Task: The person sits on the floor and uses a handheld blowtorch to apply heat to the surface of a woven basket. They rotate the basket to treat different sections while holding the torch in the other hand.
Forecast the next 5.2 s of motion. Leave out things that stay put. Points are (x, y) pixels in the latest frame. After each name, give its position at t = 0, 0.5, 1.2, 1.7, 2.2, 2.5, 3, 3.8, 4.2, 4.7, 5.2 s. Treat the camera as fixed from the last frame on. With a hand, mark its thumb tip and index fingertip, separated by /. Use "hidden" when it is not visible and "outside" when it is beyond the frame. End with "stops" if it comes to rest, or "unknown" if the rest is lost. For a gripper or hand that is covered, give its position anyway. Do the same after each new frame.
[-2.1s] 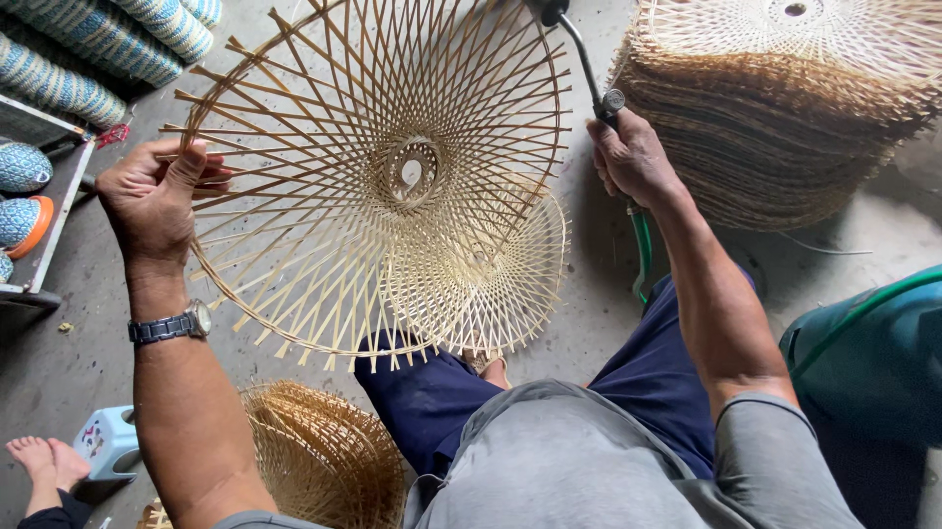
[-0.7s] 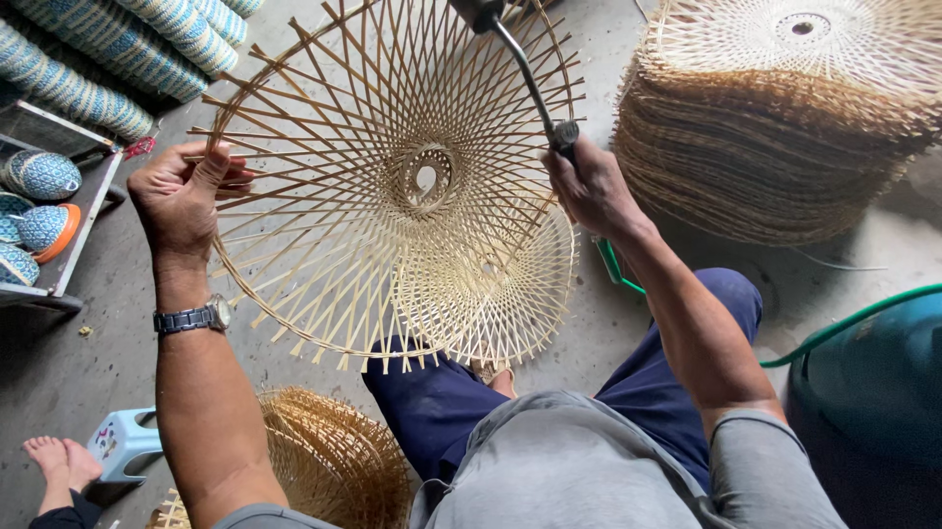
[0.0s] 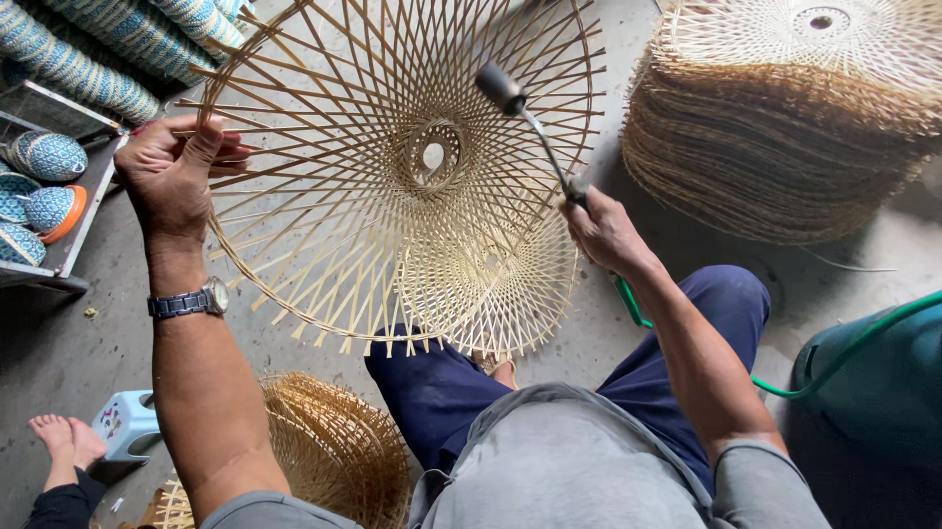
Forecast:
open-weave bamboo basket: (431, 156) (435, 148) (439, 138) (429, 110) (416, 129) (403, 135) (373, 144) (407, 133) (397, 136) (395, 132) (364, 145)
handheld gas blowtorch: (548, 150) (536, 160) (464, 167) (443, 217) (455, 251) (453, 265) (475, 280) (502, 215) (515, 241) (513, 214) (533, 244)
left hand: (212, 119)/(225, 127) (212, 116)/(224, 119) (257, 118)/(264, 119) (264, 109)/(259, 107) (241, 113)/(248, 119) (245, 112)/(251, 137) (201, 130)/(188, 173) (235, 137)/(242, 129) (210, 133)/(217, 127) (202, 145)/(205, 135) (161, 154)/(168, 149)
right hand: (564, 206)/(565, 218) (549, 217)/(553, 234) (495, 219)/(502, 233) (470, 266)/(478, 281) (494, 299)/(501, 304) (490, 306)/(500, 309) (515, 309)/(525, 314) (527, 253)/(540, 265) (544, 274)/(563, 288) (533, 247)/(552, 264) (552, 279)/(571, 295)

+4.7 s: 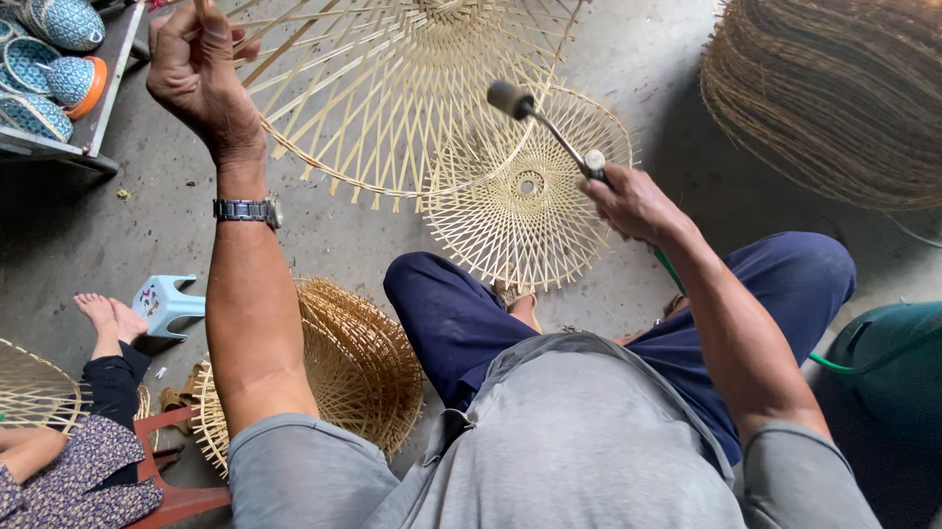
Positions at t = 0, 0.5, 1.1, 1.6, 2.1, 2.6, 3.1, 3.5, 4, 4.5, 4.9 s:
open-weave bamboo basket: (442, 26) (404, 40) (402, 31) outside (480, 7) (481, 19) (478, 26) (486, 29) (491, 38) (489, 44) (497, 47)
handheld gas blowtorch: (564, 143) (580, 180) (584, 174) (598, 141) (636, 139) (655, 144) (691, 105) (668, 75) (619, 97) (694, 76) (643, 31)
left hand: (216, 20)/(220, 8) (169, 27)/(177, 22) (160, 28)/(163, 22) (180, 28)/(185, 31) (188, 28)/(191, 33) (201, 37)/(204, 44) (214, 37)/(217, 48) (231, 45)/(236, 52) (238, 36)/(241, 44) (245, 47)/(248, 51) (266, 50)/(268, 54)
right hand: (582, 183)/(599, 204) (597, 221)/(614, 241) (605, 205)/(621, 227) (616, 186)/(627, 209) (640, 178)/(644, 201) (650, 186)/(650, 207) (679, 156)/(679, 176) (663, 134)/(659, 144) (630, 144)/(634, 163) (677, 121)/(673, 140) (642, 105)/(644, 127)

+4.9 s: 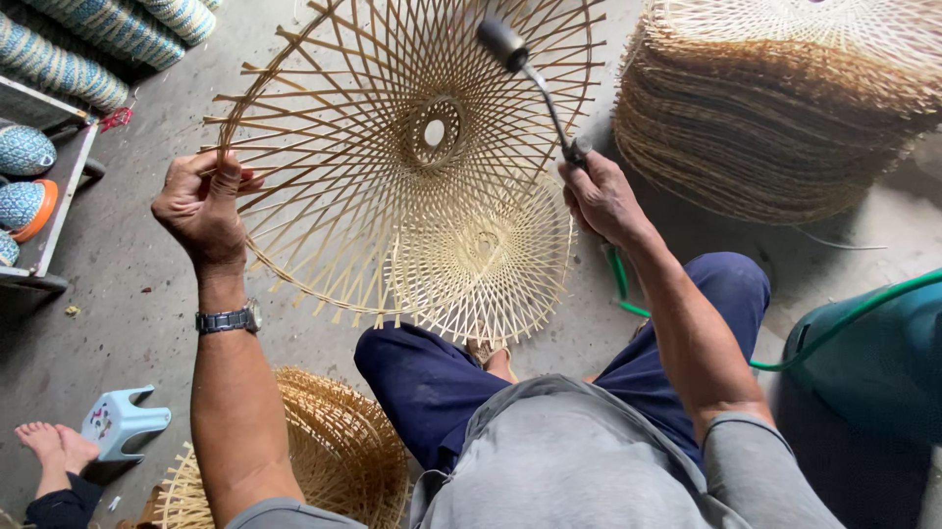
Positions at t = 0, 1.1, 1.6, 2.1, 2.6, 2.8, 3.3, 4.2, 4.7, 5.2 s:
open-weave bamboo basket: (433, 132) (432, 129) (433, 130) (431, 127) (400, 118) (396, 111) (414, 132) (473, 236) (478, 252) (472, 272)
handheld gas blowtorch: (552, 107) (516, 184) (527, 174) (458, 214) (480, 263) (501, 234) (540, 174) (586, 117) (560, 149) (521, 155)
left hand: (230, 158)/(232, 161) (227, 151)/(233, 154) (228, 156)/(233, 158) (239, 156)/(242, 157) (214, 147)/(219, 140) (197, 135)/(204, 133) (207, 144)/(208, 142) (419, 182)/(409, 179) (416, 182)/(401, 166) (534, 218)/(516, 205)
right hand: (563, 164)/(569, 182) (532, 234)/(544, 252) (550, 226)/(558, 243) (505, 261)/(510, 273) (521, 292)/(526, 302) (532, 276)/(545, 291) (553, 219)/(565, 239) (594, 198)/(608, 155) (584, 209)/(595, 197) (553, 217)/(562, 198)

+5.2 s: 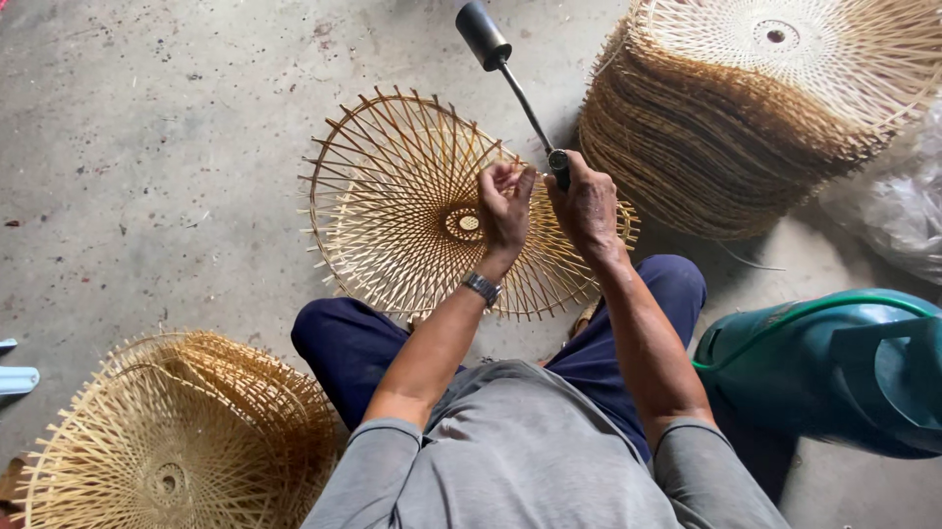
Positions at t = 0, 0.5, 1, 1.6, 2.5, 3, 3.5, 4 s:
open-weave bamboo basket: (459, 220) (450, 184) (436, 120) (433, 153) (413, 145) (398, 142) (375, 148) (357, 155)
handheld gas blowtorch: (528, 109) (601, 72) (728, 109) (556, 145) (555, 118) (585, 106) (558, 101) (596, 83)
left hand: (530, 174)/(510, 163) (517, 76)/(488, 84) (393, 42)/(394, 29) (394, 46)/(391, 24) (339, 17)/(338, 13) (281, 16)/(275, 7) (221, 18)/(216, 16) (129, 18)/(123, 26)
right hand: (548, 176)/(560, 158) (577, 140)/(593, 122) (672, 182)/(685, 178) (555, 206)/(559, 208) (572, 185)/(581, 186) (584, 183)/(586, 187) (586, 171)/(589, 178) (602, 157)/(611, 177)

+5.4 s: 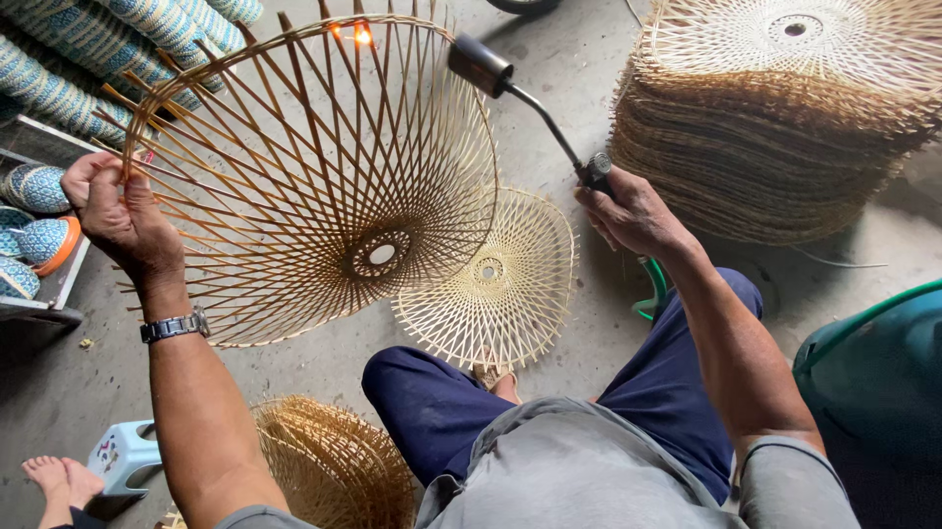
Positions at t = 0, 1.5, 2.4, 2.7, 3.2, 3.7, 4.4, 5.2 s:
open-weave bamboo basket: (361, 228) (349, 221) (352, 222) (347, 217) (337, 196) (331, 170) (345, 167) (353, 186)
handheld gas blowtorch: (555, 129) (567, 163) (572, 182) (570, 192) (550, 212) (526, 226) (522, 211) (508, 223)
left hand: (137, 170)/(141, 165) (80, 198)/(82, 193) (80, 201)/(85, 198) (62, 201)/(67, 194) (29, 205)/(53, 221) (22, 203)/(41, 208) (44, 178)/(66, 186) (71, 181)/(70, 179)
right hand: (581, 192)/(588, 203) (593, 215)/(612, 236) (588, 222)/(606, 237) (588, 229)/(605, 245) (567, 247)/(581, 260) (542, 265)/(555, 275) (545, 251)/(558, 263) (533, 257)/(546, 271)

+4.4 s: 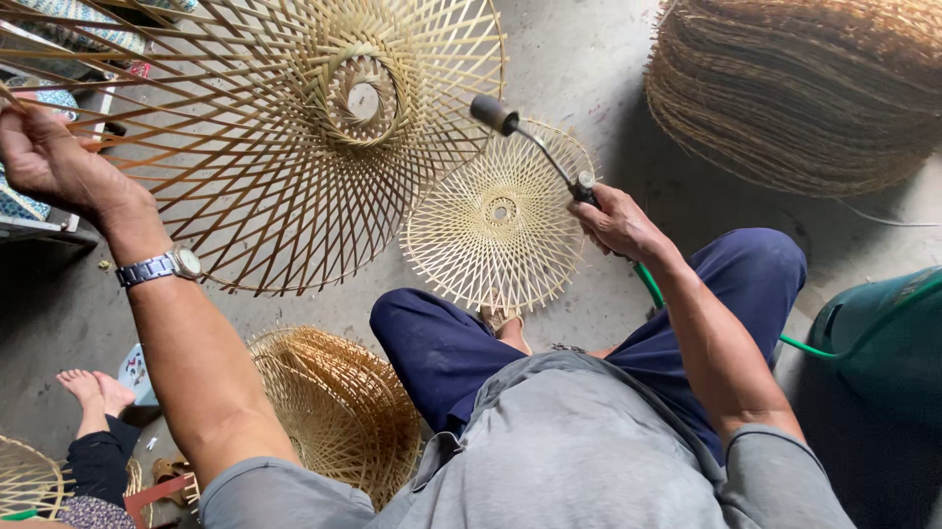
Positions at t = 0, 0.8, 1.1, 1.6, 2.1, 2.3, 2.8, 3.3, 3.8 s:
open-weave bamboo basket: (355, 100) (364, 121) (369, 132) (386, 143) (396, 144) (402, 142) (418, 147) (381, 184) (373, 217)
handheld gas blowtorch: (549, 156) (533, 169) (537, 135) (538, 112) (542, 104) (570, 38) (546, 143) (491, 171) (475, 171)
left hand: (30, 105)/(55, 114) (59, 109)/(58, 106) (70, 112)/(73, 109) (109, 109)/(117, 107) (148, 102)/(153, 99) (159, 98)/(162, 95) (193, 95)/(193, 96) (256, 102)/(254, 93) (288, 108)/(291, 112)
right hand: (572, 202)/(585, 216) (558, 209)/(571, 224) (562, 181)/(576, 197) (562, 167)/(578, 184) (572, 156)/(586, 174) (582, 103)/(595, 121) (573, 201)/(576, 212) (523, 226)/(529, 235) (503, 223)/(515, 232)

